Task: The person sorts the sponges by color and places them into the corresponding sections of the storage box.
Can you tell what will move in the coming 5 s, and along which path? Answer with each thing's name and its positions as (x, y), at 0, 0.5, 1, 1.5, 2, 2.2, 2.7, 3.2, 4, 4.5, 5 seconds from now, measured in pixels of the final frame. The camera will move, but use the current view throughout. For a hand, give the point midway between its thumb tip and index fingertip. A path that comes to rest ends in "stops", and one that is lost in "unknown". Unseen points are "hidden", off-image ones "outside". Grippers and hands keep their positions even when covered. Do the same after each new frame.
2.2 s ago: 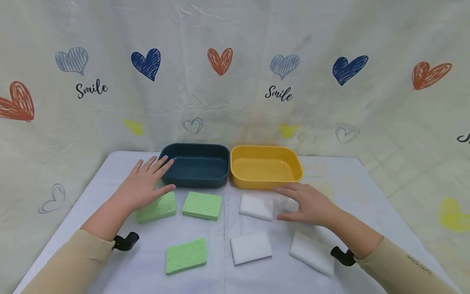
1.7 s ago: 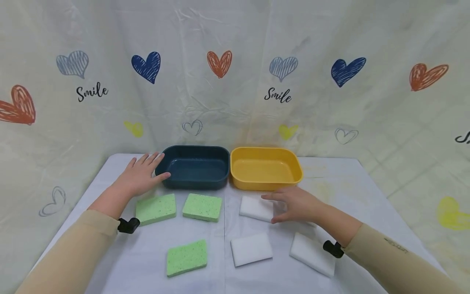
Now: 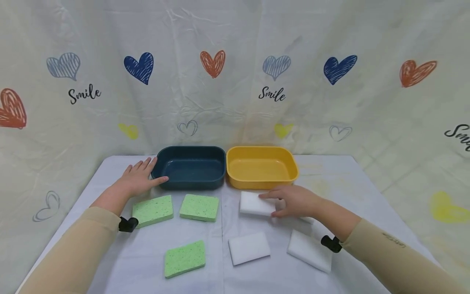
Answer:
white sponge: (257, 204) (257, 196) (243, 179) (216, 169) (190, 166) (186, 169) (181, 171) stops
right hand: (272, 208) (272, 199) (258, 183) (230, 172) (204, 168) (198, 170) (193, 171) (191, 170) (202, 157) (238, 161) (284, 178)

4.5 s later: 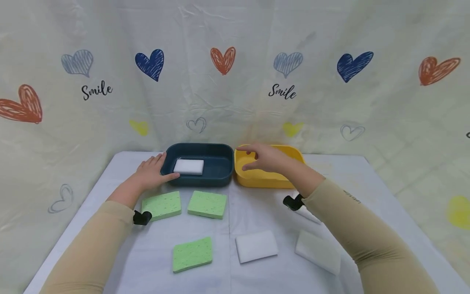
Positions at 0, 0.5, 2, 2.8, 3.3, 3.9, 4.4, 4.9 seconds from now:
white sponge: (308, 213) (308, 213) (310, 204) (296, 178) (257, 163) (223, 161) (214, 164) (212, 166)
right hand: (246, 159) (293, 178) (324, 209) (311, 185) (271, 168) (236, 163) (227, 165) (224, 168)

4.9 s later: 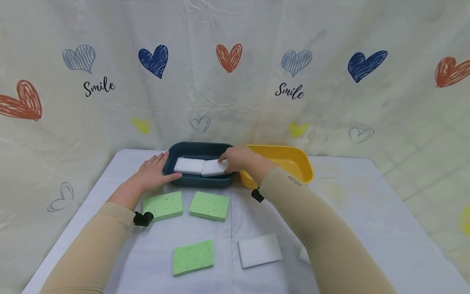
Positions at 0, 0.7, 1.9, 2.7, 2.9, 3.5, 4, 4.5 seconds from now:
white sponge: (259, 251) (259, 251) (259, 251) (259, 251) (259, 251) (260, 251) (263, 241) (262, 218)
right hand: (228, 169) (225, 166) (251, 177) (277, 227) (278, 239) (276, 253) (281, 242) (280, 222)

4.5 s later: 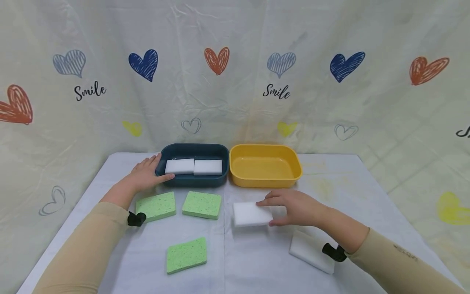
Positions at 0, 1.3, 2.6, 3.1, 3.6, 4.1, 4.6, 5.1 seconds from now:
white sponge: (253, 214) (196, 161) (176, 165) stops
right hand: (269, 216) (210, 165) (189, 166) (193, 159) (212, 157) (243, 173) (282, 206) (306, 236)

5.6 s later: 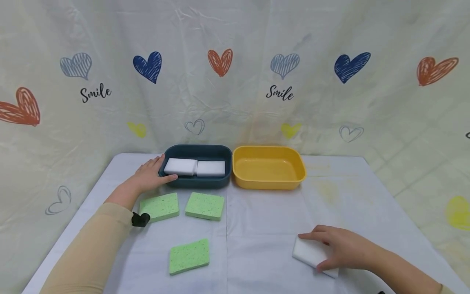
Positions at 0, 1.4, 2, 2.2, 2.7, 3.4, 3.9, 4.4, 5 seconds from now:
white sponge: (314, 256) (281, 203) (247, 177) (236, 169) (215, 163) (208, 167) stops
right hand: (314, 254) (288, 208) (253, 180) (242, 173) (222, 165) (214, 168) (214, 167) (217, 159) (239, 155)

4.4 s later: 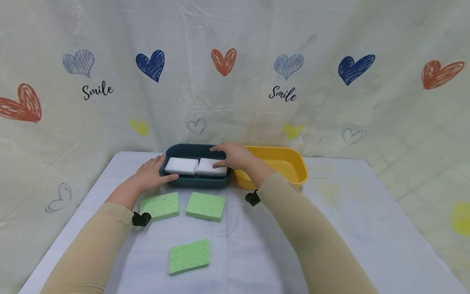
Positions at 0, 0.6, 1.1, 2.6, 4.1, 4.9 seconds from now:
right hand: (218, 159) (241, 155) (279, 161) (304, 170) stops

